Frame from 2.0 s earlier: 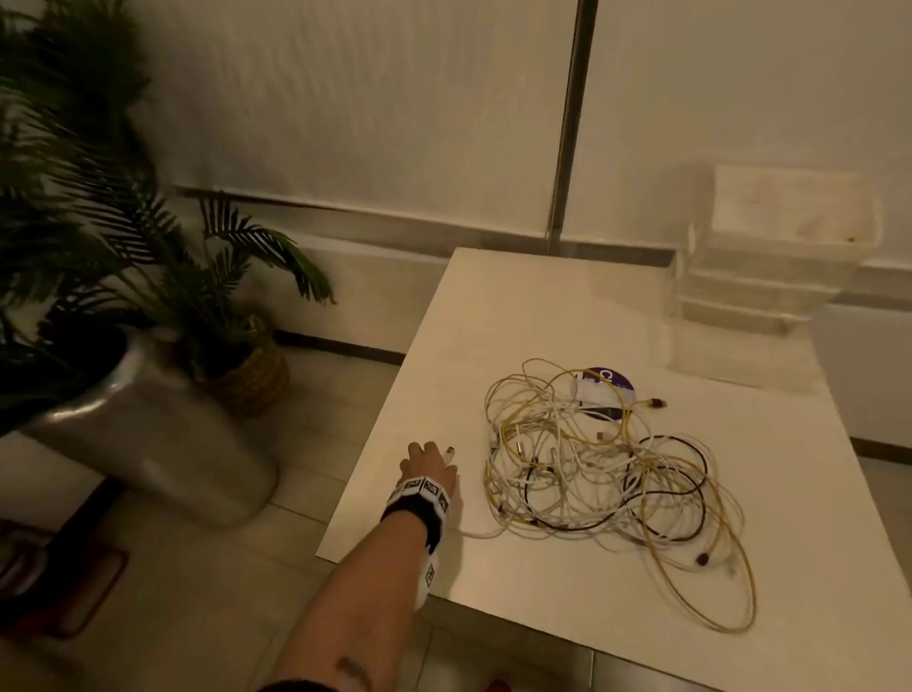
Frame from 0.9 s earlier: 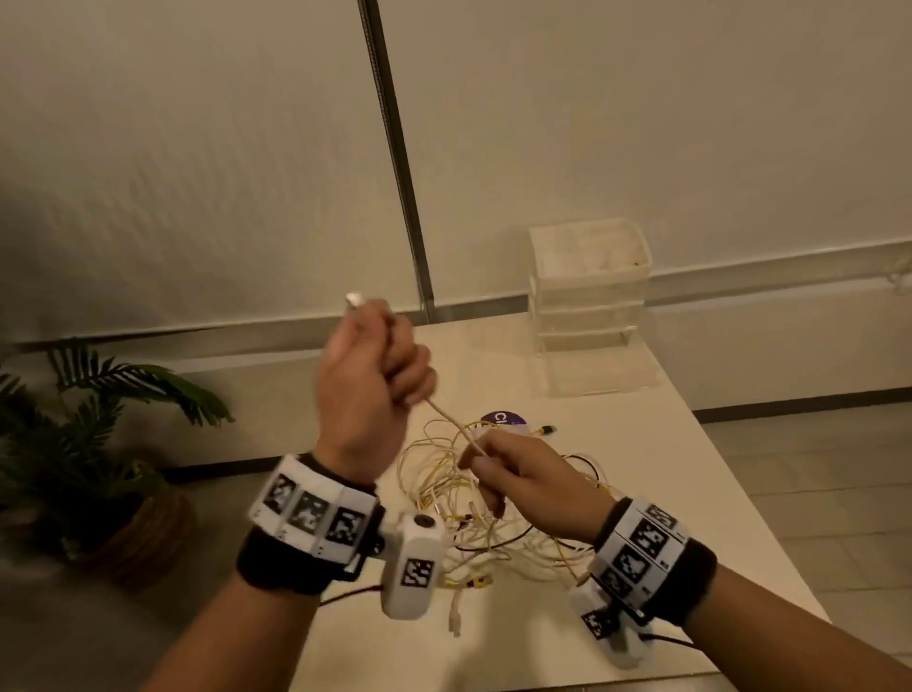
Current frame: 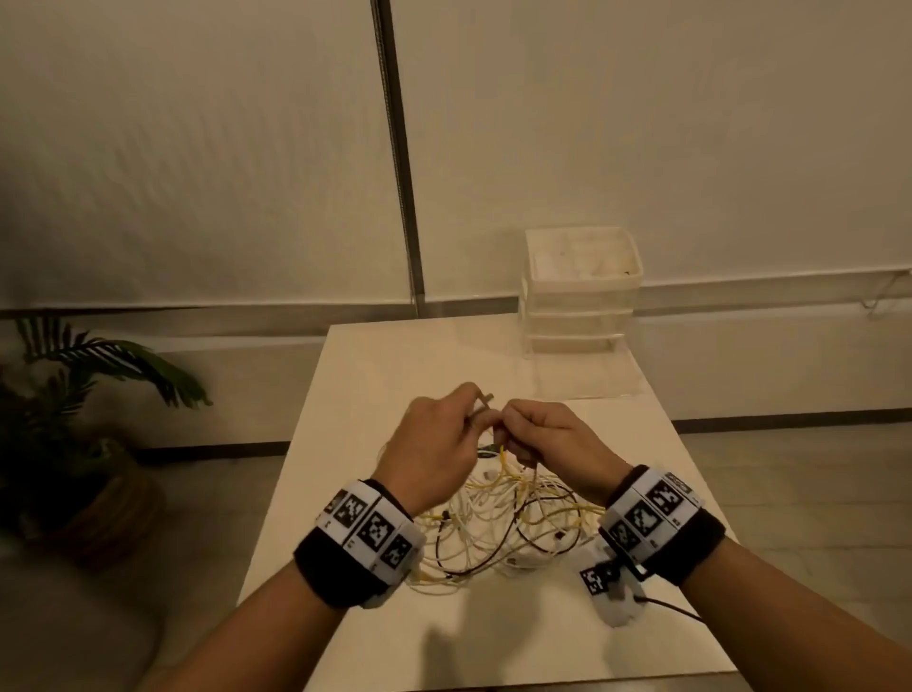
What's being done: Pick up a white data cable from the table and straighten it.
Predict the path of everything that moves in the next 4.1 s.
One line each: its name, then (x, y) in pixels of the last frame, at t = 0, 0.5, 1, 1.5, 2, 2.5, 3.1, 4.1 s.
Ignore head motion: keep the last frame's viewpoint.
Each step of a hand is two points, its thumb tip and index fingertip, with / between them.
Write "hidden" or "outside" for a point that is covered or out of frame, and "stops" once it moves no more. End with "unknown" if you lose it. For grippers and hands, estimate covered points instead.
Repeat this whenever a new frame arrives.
white data cable: (492, 417) (483, 332) (487, 248) (495, 308) (609, 428) (504, 291) (447, 273) (543, 339)
left hand: (496, 408)/(480, 418) (398, 244)/(392, 250) (557, 361)/(541, 368) (423, 202)/(420, 214) (564, 349)/(544, 364) (403, 185)/(414, 184) (538, 308)/(538, 310) (522, 326)/(508, 338)
right hand: (505, 410)/(500, 441) (537, 417)/(531, 438) (551, 380)/(532, 393) (567, 399)/(550, 416) (577, 356)/(554, 375) (575, 391)/(558, 407) (562, 327)/(537, 331) (568, 354)/(539, 379)

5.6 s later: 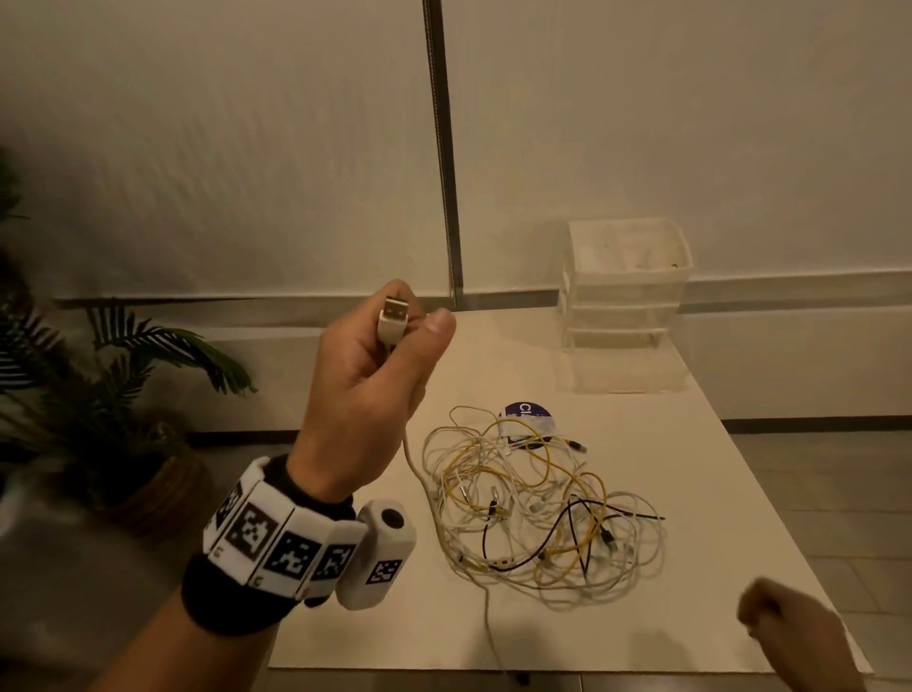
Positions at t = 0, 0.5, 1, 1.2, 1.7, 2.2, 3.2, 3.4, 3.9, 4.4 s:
white data cable: (435, 521) (384, 493) (354, 500) (375, 486) (454, 395) (511, 440) (496, 518) (521, 474) (522, 510) (499, 447)
white data cable: hidden hidden (432, 489) (423, 442) (545, 319) (567, 402) (599, 398) (571, 286) (628, 381) (560, 294)
left hand: (440, 321)/(410, 360) (378, 337)/(371, 384) (331, 387)/(344, 425) (341, 361)/(355, 402) (477, 249)/(441, 304) (551, 259)/(560, 282) (553, 299)/(566, 314) (527, 195)/(542, 205) (580, 309)/(606, 294) (462, 158)/(477, 135)
right hand: (760, 635)/(750, 631) (443, 476)/(425, 476) (434, 475)/(423, 463) (440, 419)/(433, 421) (558, 185)/(539, 187) (544, 304)/(530, 313) (595, 313)/(571, 332) (581, 340)/(571, 362) (595, 303)/(586, 329) (608, 343)/(599, 365)

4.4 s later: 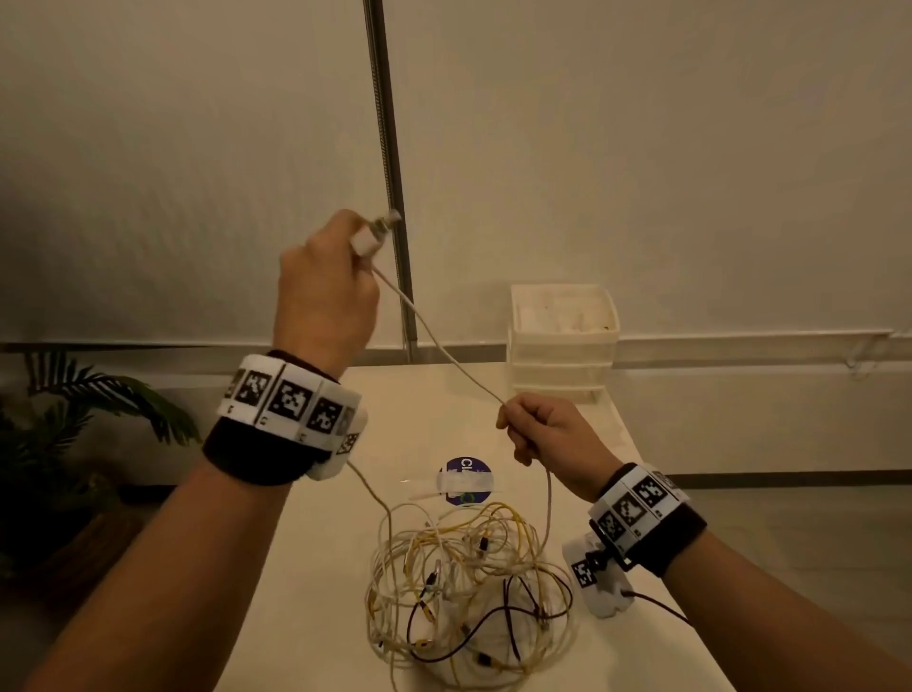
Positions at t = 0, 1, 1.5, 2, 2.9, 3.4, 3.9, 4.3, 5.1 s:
white data cable: (385, 509) hidden hidden hidden (340, 480) (355, 469) (360, 595) (360, 604) (381, 593)
white data cable: (456, 362) hidden hidden hidden (360, 501) (362, 462) (364, 480) (372, 610) (397, 598)
white data cable: hidden hidden hidden hidden (443, 520) (520, 448) (489, 326) (459, 435) (412, 433)

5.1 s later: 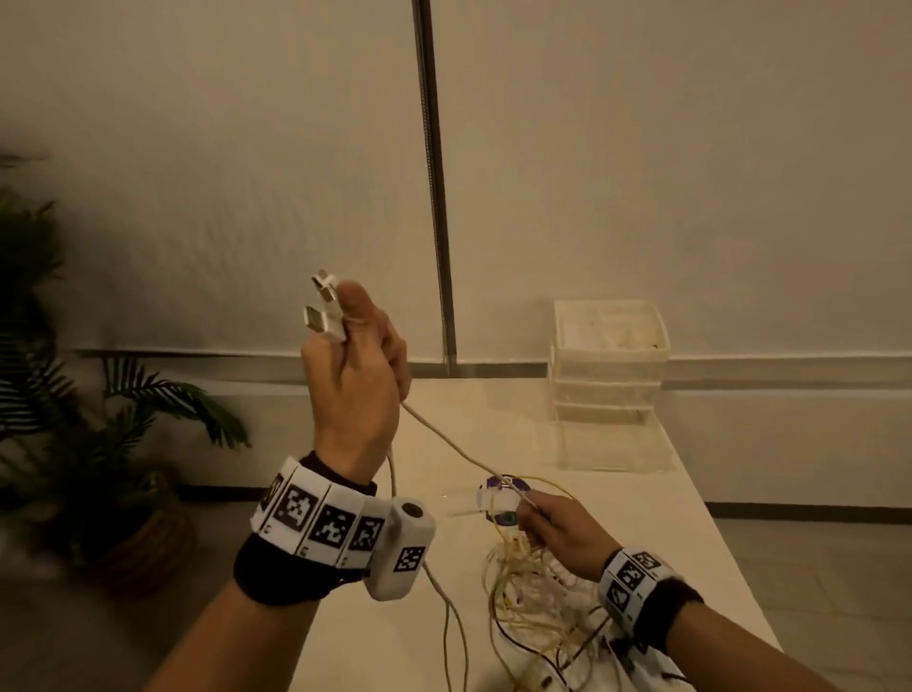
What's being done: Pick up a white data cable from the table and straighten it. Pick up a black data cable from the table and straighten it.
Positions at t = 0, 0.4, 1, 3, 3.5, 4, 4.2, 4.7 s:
white data cable: (445, 621) (431, 668) (478, 644) (400, 634) hidden hidden hidden outside
white data cable: (460, 628) (440, 668) (495, 646) (432, 641) hidden hidden hidden outside
white data cable: (463, 454) (563, 500) (566, 516) (551, 454) hidden hidden hidden outside
left hand: (343, 277)/(378, 354) (535, 441)/(529, 452) (557, 383)/(544, 421) (489, 428)/(484, 417) unknown
right hand: (520, 512)/(526, 533) (522, 439)/(534, 463) (540, 397)/(537, 404) (578, 496)/(564, 516) unknown

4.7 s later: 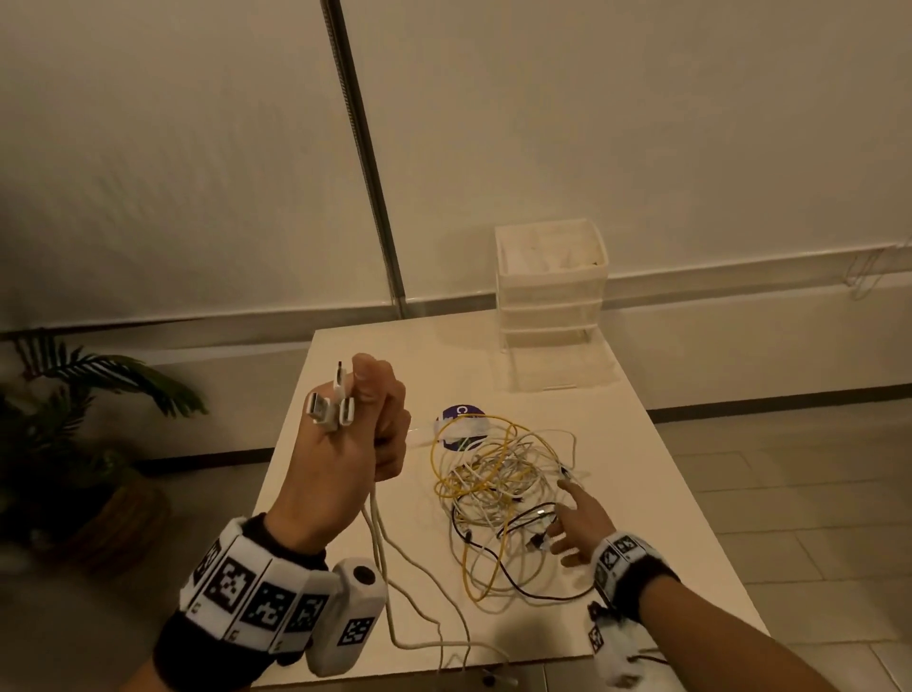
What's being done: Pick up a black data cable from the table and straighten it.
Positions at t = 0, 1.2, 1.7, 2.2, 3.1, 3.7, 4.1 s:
white data cable: (420, 611) (391, 471) (382, 461) (339, 534) (374, 514) (386, 543) (394, 523)
white data cable: (445, 592) (398, 474) (390, 506) (374, 522) (392, 518) (397, 543) (419, 539)
white data cable: (390, 614) (395, 463) (389, 455) (351, 533) (420, 509) (428, 530) (436, 534)
black data cable: (520, 564) (437, 380) (425, 385) (475, 409) (475, 358) (472, 444) (457, 348)
left hand: (372, 357)/(366, 427) (411, 314)/(457, 323) (360, 282)/(401, 340) (416, 329)/(439, 328) (387, 301)/(408, 252) (474, 376)/(494, 362) (388, 298)/(406, 274)
right hand: (559, 504)/(555, 488) (451, 401)/(413, 352) (443, 413)/(422, 385) (464, 385)/(471, 413) (501, 394)/(500, 419) (484, 383)/(464, 383) (483, 398)/(476, 424)

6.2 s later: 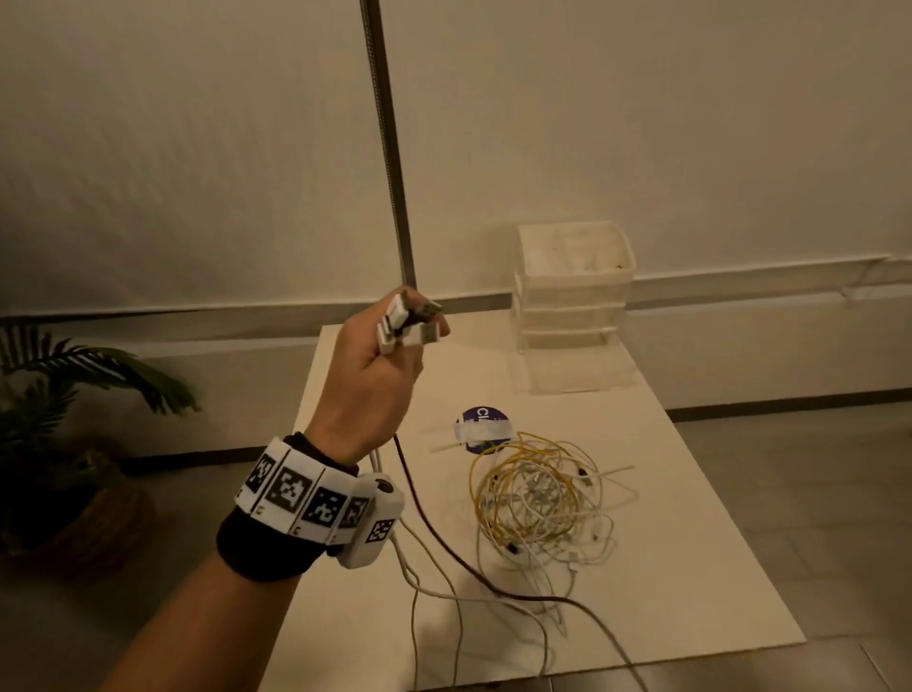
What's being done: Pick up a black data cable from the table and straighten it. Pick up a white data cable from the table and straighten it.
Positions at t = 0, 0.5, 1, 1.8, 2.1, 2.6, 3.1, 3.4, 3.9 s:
white data cable: hidden hidden (526, 610) (538, 553) (513, 546) (503, 535) (498, 498) (419, 521) (438, 536)
white data cable: hidden hidden (548, 602) (554, 552) (526, 550) (512, 537) (513, 502) (463, 516) (461, 537)
white data cable: hidden hidden (521, 634) (546, 559) (486, 445) (480, 437) (509, 508) (399, 535) (448, 558)
black data cable: hidden hidden (564, 566) (566, 527) (537, 511) (510, 482) (518, 453) (504, 460) (504, 520)
white data cable: (549, 592) (549, 592) (573, 595) (672, 377) (594, 375) (565, 376) (513, 316) (520, 345) (585, 378)

